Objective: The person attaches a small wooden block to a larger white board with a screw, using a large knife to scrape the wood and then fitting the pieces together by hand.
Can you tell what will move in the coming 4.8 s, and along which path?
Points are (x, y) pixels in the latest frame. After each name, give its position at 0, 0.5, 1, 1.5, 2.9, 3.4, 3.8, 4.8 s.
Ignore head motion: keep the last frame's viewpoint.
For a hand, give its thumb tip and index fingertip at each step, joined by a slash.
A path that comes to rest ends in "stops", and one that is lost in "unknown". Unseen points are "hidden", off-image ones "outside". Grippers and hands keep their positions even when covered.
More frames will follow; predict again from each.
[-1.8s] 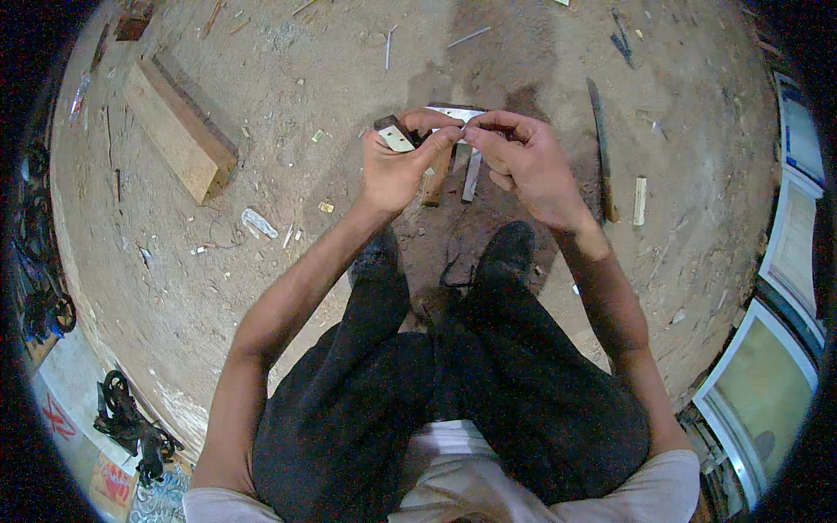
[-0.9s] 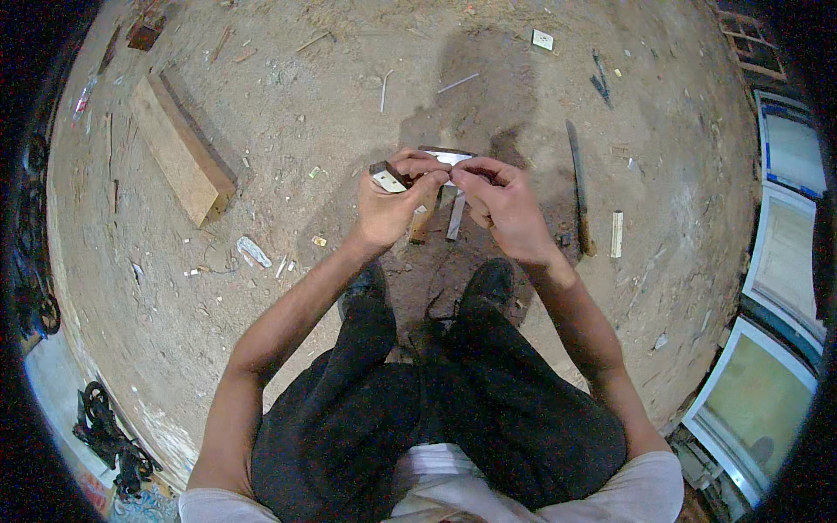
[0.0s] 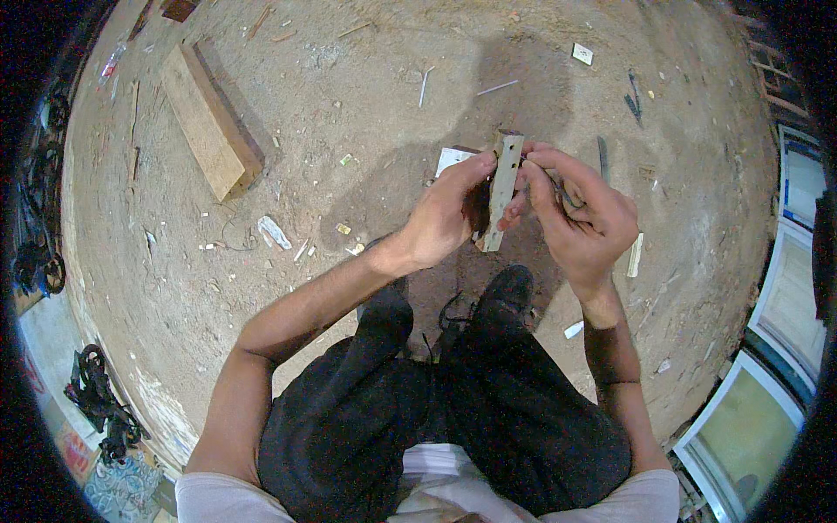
small wooden block with drilled holes: (501, 191) (502, 191) (502, 189) (499, 190) (445, 156) (446, 166) (445, 151) (461, 140)
thin black wire: (568, 196) (563, 196) (562, 204) (567, 202) (546, 180) (516, 173) (552, 189) (569, 180)
left hand: (483, 154)/(525, 172) (502, 202)/(522, 179) (499, 166)/(537, 157) (498, 168)/(536, 157) (493, 159)/(495, 158) (503, 186)/(506, 169) (510, 168)/(503, 168) (531, 163)/(522, 159)
right hand: (530, 173)/(537, 151) (526, 174)/(535, 155) (531, 172)/(535, 160) (531, 172)/(537, 161) (519, 173)/(521, 163) (522, 179)/(511, 180) (523, 177)/(526, 167) (539, 172)/(535, 162)

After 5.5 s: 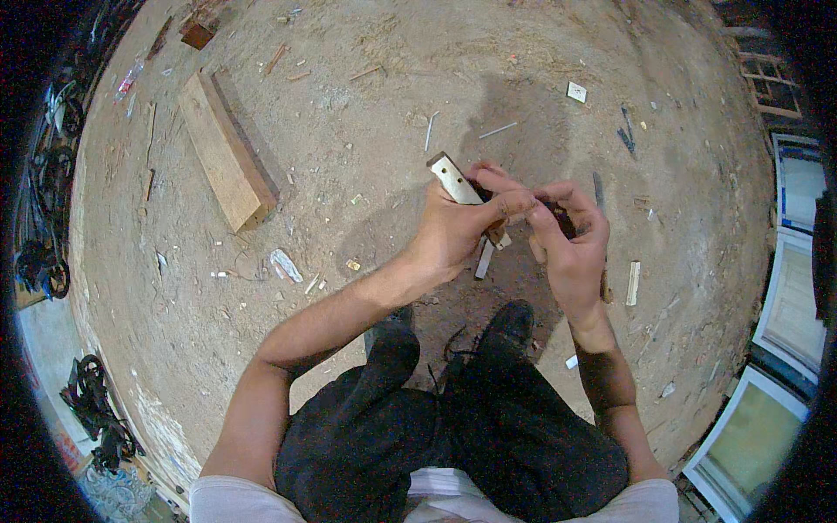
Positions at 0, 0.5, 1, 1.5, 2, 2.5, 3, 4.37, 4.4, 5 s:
small wooden block with drilled holes: (462, 188) (492, 206) (516, 211) (516, 211) (526, 191) (520, 198) (456, 275) (466, 271) (466, 271) (445, 266)
thin black wire: (557, 216) (579, 224) (586, 237) (584, 237) (577, 219) (549, 249) (540, 252) hidden hidden hidden
left hand: (524, 197)/(521, 200) (478, 151)/(520, 169) (515, 185)/(547, 160) (523, 196)/(548, 164) (528, 203)/(519, 145) (522, 211)/(525, 182) (466, 249)/(470, 253) (433, 220)/(447, 228) (433, 219)/(447, 227) (429, 206)/(437, 212)
right hand: (532, 206)/(532, 204) (551, 201)/(555, 192) (551, 202)/(562, 187) (551, 203)/(564, 188) (547, 196)/(559, 178) (535, 199)/(533, 180) (475, 256)/(478, 250) (476, 254)/(473, 249) (475, 255)/(472, 249) (459, 252)/(463, 245)

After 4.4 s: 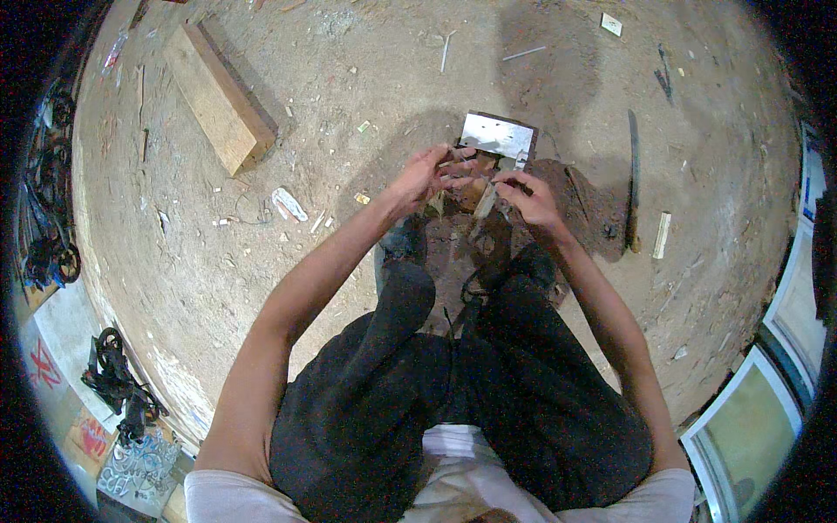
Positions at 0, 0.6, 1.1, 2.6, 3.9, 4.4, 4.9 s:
small wooden block with drilled holes: (484, 205) (461, 200) (467, 199) (494, 154) (531, 169) (529, 184) (483, 211)
thin black wire: hidden hidden hidden (466, 138) (500, 137) (486, 132) (447, 141)
left hand: (447, 147)/(463, 156) (443, 133)/(452, 140) (451, 136)/(460, 142) (460, 154)/(467, 142) (484, 145)/(486, 157) (461, 130)/(463, 143) (442, 142)/(440, 141)
right hand: (495, 188)/(491, 182) (476, 185)/(481, 176) (458, 188)/(474, 168) (485, 166)/(497, 152) (547, 148)/(548, 144) (540, 162)/(542, 156) (480, 189)/(497, 171)

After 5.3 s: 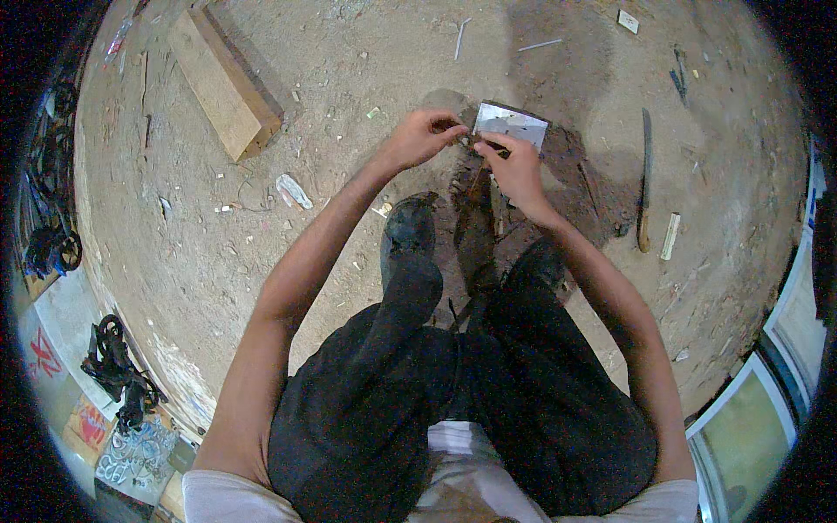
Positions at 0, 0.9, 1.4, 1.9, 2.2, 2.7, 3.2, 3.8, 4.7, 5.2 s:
thin black wire: (475, 136) (480, 137) (481, 143) (491, 140) (492, 140) (490, 141) (483, 137) hidden hidden hidden
left hand: (464, 131)/(461, 133) (477, 143)/(476, 134) (470, 144)/(476, 102) (474, 136)/(486, 101) (476, 140)/(486, 103) (475, 139)/(483, 105) (470, 136)/(487, 103) (472, 131)/(484, 99) (478, 140)/(487, 136) (485, 134)/(492, 131)
right hand: (478, 147)/(480, 138) (484, 141)/(484, 137) (492, 151)/(494, 148) (496, 143)/(500, 138) (497, 143)/(501, 138) (490, 147)/(497, 140) (487, 142)/(492, 136) (501, 117)/(497, 102) (509, 118)/(505, 106) (511, 118)/(509, 107)

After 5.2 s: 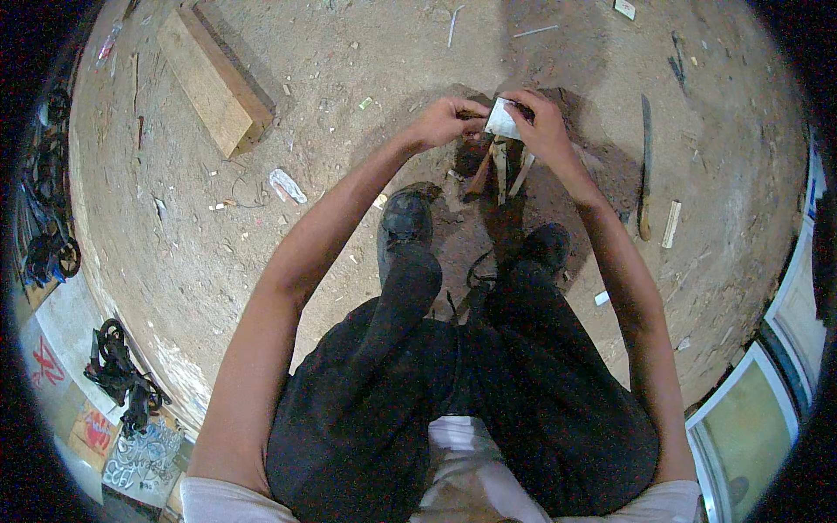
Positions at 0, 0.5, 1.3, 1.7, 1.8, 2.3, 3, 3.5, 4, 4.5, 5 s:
small wooden block with drilled holes: (501, 175) (499, 168) (498, 166) (459, 159) (458, 155) (456, 156) (456, 142) (465, 146) stops
left hand: (483, 123)/(490, 120) (471, 126)/(485, 111) (462, 124)/(478, 112) (451, 133)/(471, 113) (453, 132)/(472, 113) (461, 125)/(472, 113) (460, 118)/(464, 110) (464, 125)/(462, 117) (466, 135)/(460, 131) (455, 119)/(448, 116) (464, 116)/(459, 112)
right hand: (509, 107)/(507, 95) (504, 160)/(509, 155) (486, 172)/(506, 165) (466, 168)/(485, 155) (477, 161)/(492, 148) (517, 130)/(516, 128) (525, 82)/(521, 85) (524, 76)/(518, 79) (509, 63)/(505, 68) (505, 65)/(502, 68) (500, 60)/(494, 63)

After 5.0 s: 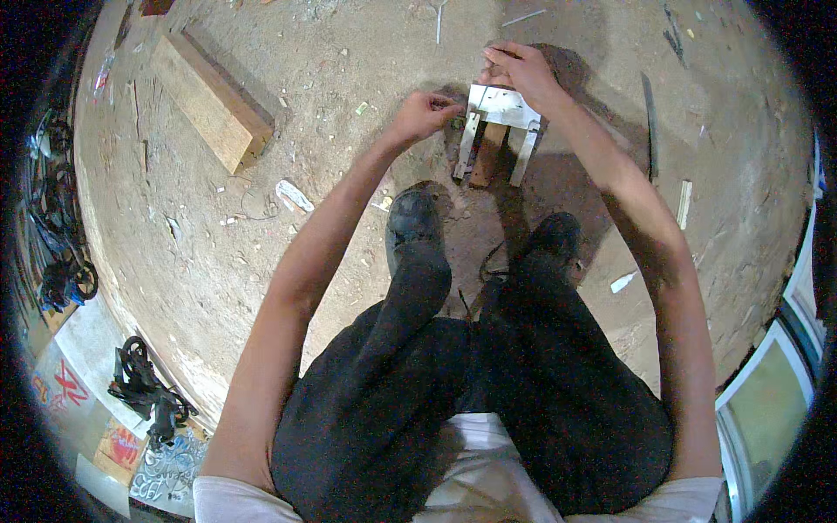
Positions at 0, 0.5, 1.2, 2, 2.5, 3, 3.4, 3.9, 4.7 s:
thin black wire: (481, 92) (486, 97) (463, 90) (457, 76) (467, 93) (463, 98) (472, 97) (484, 78) (472, 69)
left hand: (464, 111)/(459, 107) (456, 107)/(456, 102) (451, 94)/(443, 96) (461, 101)/(469, 92) (463, 104)/(470, 103) (462, 104)/(469, 103) (449, 98)/(452, 97) (418, 114)/(410, 106) (441, 166)/(444, 152)
right hand: (493, 51)/(488, 55) (479, 74)/(475, 64) (463, 101)/(463, 93) (469, 99)/(470, 99) (477, 107)/(468, 96) (473, 106)/(455, 93) (471, 99)/(474, 90) (490, 90)/(494, 88) (484, 84)/(493, 79)

